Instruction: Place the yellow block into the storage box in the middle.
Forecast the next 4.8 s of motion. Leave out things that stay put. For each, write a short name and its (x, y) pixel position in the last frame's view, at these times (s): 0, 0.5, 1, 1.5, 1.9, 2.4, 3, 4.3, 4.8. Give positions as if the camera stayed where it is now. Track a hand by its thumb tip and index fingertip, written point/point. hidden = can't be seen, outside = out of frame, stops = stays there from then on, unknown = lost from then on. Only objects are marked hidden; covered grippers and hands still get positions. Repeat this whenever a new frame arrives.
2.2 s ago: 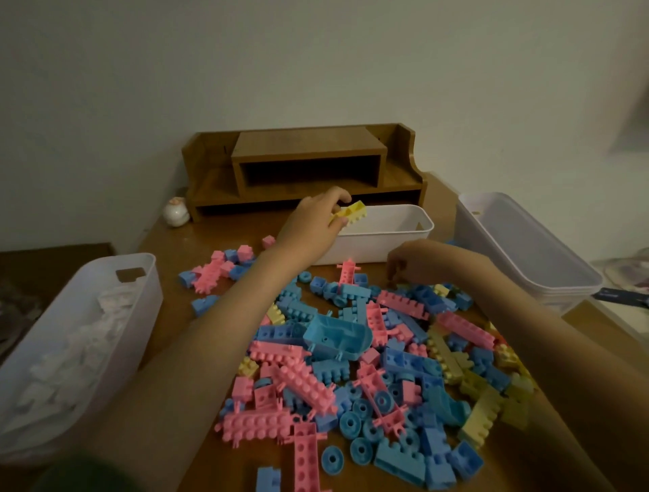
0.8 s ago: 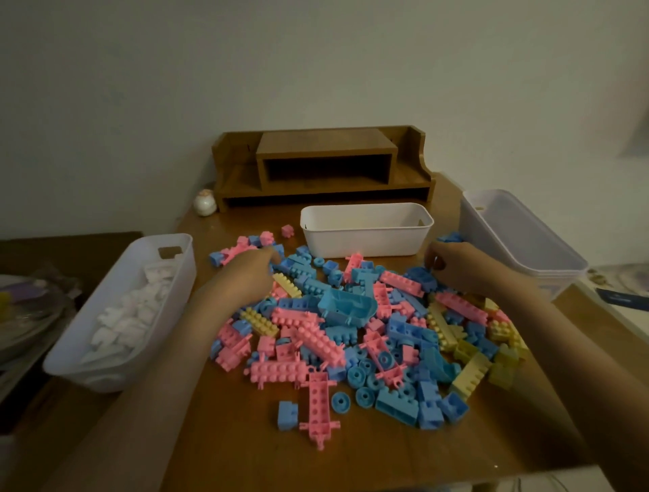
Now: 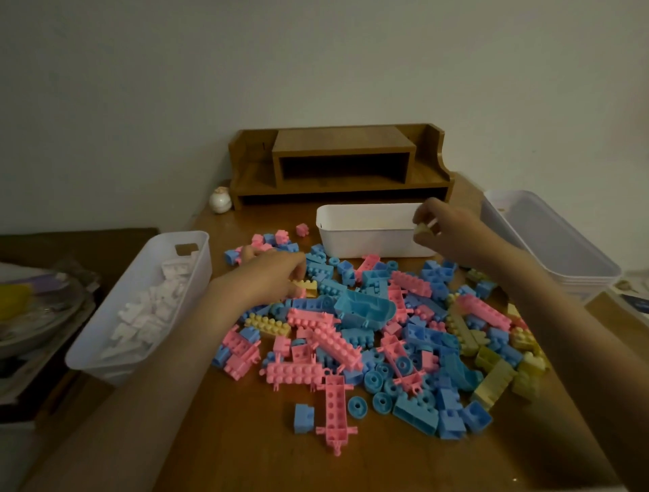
yellow studded block: (307, 289) (303, 250) (359, 206) hidden hidden hidden hidden hidden hidden
long yellow studded block: (268, 326) (268, 326) (268, 326) (268, 326) (272, 326) (261, 282) (273, 292) hidden (348, 234)
left hand: (303, 288)/(300, 281) (305, 258)/(301, 233) (357, 209)/(361, 170) (267, 274)/(280, 258) (271, 329)/(273, 309) (266, 288)/(252, 277) (281, 294)/(275, 291) (354, 243)/(367, 246) (340, 290)/(350, 282)
right hand: (411, 230)/(412, 217) (376, 238)/(375, 223) (377, 233)/(368, 222) (321, 294)/(298, 289) (321, 323)/(292, 323) (320, 309)/(302, 308) (325, 314)/(305, 315) (433, 302)/(423, 294) (492, 399)/(461, 365)

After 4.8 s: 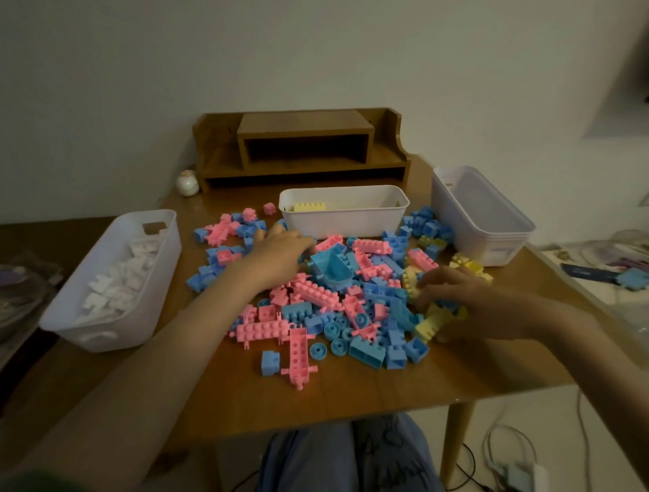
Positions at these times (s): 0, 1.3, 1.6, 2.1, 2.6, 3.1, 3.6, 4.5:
long yellow brick: (434, 322) (362, 202) hidden hidden hidden hidden hidden hidden
long thin yellow block: (411, 284) (411, 284) (411, 284) (401, 282) (392, 280) (388, 269) (380, 247) (350, 220)
yellow cube block: hidden (408, 306) (408, 306) (408, 306) (408, 306) (408, 306) (403, 307) (361, 211)
yellow cube block: hidden (410, 284) (410, 284) (410, 284) (410, 284) (391, 249) (371, 225) (339, 207)
small yellow brick: (461, 326) (461, 326) (461, 326) (448, 305) (436, 286) (440, 279) hidden hidden
left hand: (304, 258)/(313, 251) (309, 191)/(312, 186) (360, 212)/(373, 208) (407, 267)/(407, 269) (380, 262)/(386, 265) (377, 259)/(380, 256) (375, 237)/(383, 234) (342, 214)/(353, 195)
right hand: (431, 336)/(406, 312) (370, 204)/(364, 175) (396, 219)/(387, 200) (431, 325)/(431, 293) (421, 287)/(408, 276) (440, 265)/(422, 263) (401, 304)/(399, 291) (351, 212)/(351, 218)

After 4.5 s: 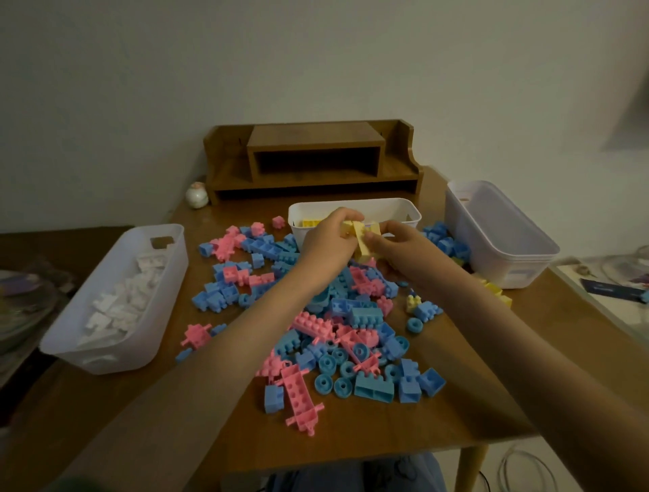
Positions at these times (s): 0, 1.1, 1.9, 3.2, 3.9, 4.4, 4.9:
handful of small yellow blocks: hidden (461, 298) hidden (463, 297) (417, 265) (331, 210) hidden
small yellow blocks: hidden (488, 322) (488, 322) (478, 313) (460, 285) (368, 190) (366, 218)
left hand: (353, 233)/(364, 213) (382, 245)/(390, 238) (431, 297)/(418, 282) (474, 297)/(463, 282) (426, 258)/(415, 239) (332, 209)/(328, 195) (355, 209)/(351, 192)
right hand: (362, 231)/(362, 237) (399, 223)/(382, 208) (468, 304)/(473, 294) (483, 308)/(479, 286) (455, 297)/(452, 276) (367, 194)/(368, 185) (402, 208)/(386, 190)

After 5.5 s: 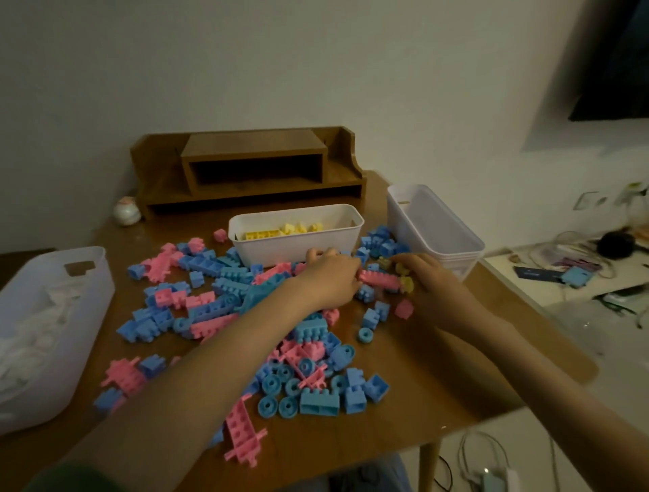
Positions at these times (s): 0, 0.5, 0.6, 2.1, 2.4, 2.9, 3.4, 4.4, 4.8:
small yellow studded piece: hidden (359, 291) (357, 285) (344, 277) (340, 272) (334, 275) (322, 261) hidden hidden
bunch of yellow cubes: (406, 283) (404, 270) hidden (388, 265) (386, 266) (383, 269) (377, 254) (311, 215) hidden
left hand: (360, 274)/(361, 271) (365, 282)/(366, 266) (363, 279)/(368, 264) (354, 272)/(347, 277) (349, 268)/(349, 267) (337, 273)/(344, 265) (321, 261)/(340, 234) (274, 221)/(273, 202) (265, 279)/(249, 274)
right hand: (399, 286)/(389, 254) (402, 284)/(397, 278) (398, 282)/(396, 268) (385, 266)/(380, 247) (379, 269)/(383, 248) (373, 277)/(376, 258) (367, 256)/(368, 241) (306, 216)/(305, 184) (289, 276)/(282, 252)

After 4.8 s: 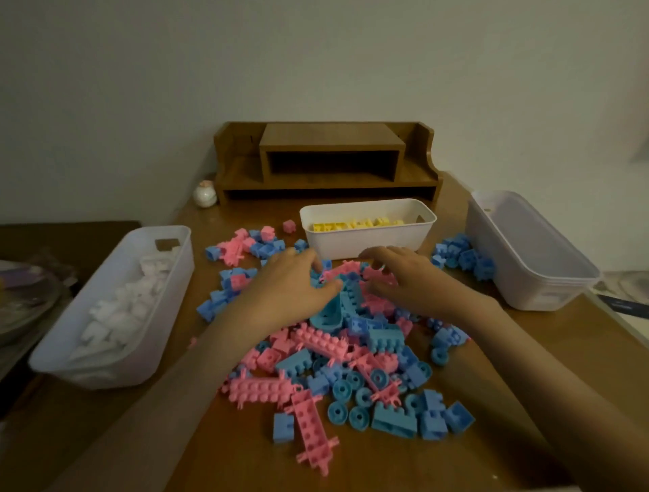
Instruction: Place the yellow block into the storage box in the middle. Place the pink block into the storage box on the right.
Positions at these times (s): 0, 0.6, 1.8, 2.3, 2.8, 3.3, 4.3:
empty white storage box: (529, 246) (529, 246) (528, 234) (532, 241) (524, 235) (525, 187) (548, 339)
left hand: (341, 279)/(322, 271) (321, 298)/(315, 312) (370, 295)/(372, 275) (492, 284)/(501, 261) (521, 288)/(534, 235) (559, 265)/(542, 172) (571, 339)/(557, 345)
right hand: (363, 278)/(356, 252) (341, 340)/(334, 321) (508, 270)/(513, 240) (546, 263)/(553, 291) (553, 250)/(540, 271) (628, 207)/(597, 215) (568, 351)/(538, 323)

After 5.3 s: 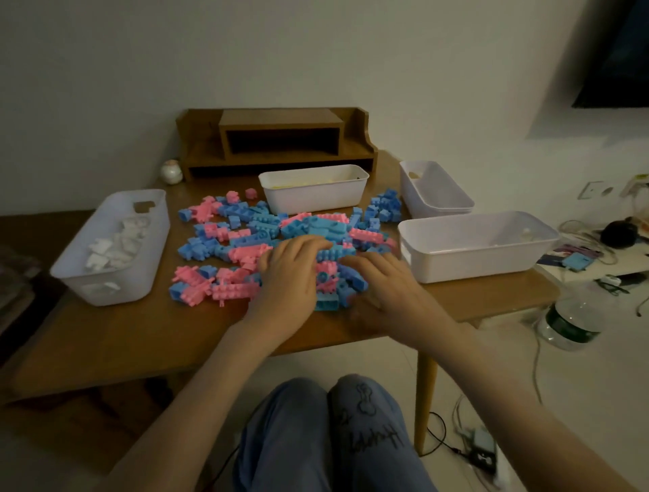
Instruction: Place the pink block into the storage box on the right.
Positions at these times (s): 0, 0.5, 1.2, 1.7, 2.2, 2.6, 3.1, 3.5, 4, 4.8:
bunch of pink blocks: hidden (303, 252) (311, 255) (326, 247) (295, 258) (288, 241) (302, 231) (313, 225) (341, 212) (410, 212)
pink chassis block: (272, 299) (272, 299) (256, 293) (256, 276) (284, 252) hidden hidden hidden hidden hidden
wide pink studded block: (233, 290) (233, 290) (233, 290) (233, 290) (233, 290) (233, 290) (240, 289) (246, 286) (252, 255) (323, 251)
long pink studded block: (276, 260) (276, 260) (276, 260) (276, 260) (276, 260) (276, 260) (274, 241) (275, 236) (299, 211) (382, 222)
left hand: (313, 259)/(329, 236) (273, 291)/(268, 265) (279, 307)/(274, 289) (262, 274)/(267, 268) (272, 234)/(277, 224) (197, 275)/(180, 265) (235, 284)/(220, 269) (234, 279)/(239, 261) (252, 258)/(243, 241) (329, 253)/(323, 227)
right hand: (346, 297)/(337, 257) (298, 284)/(303, 269) (316, 274)/(310, 258) (329, 256)/(323, 231) (275, 260)/(286, 249) (277, 249)/(285, 232) (285, 237)/(297, 221) (289, 236)/(294, 240) (315, 220)/(313, 221) (385, 217)/(402, 223)

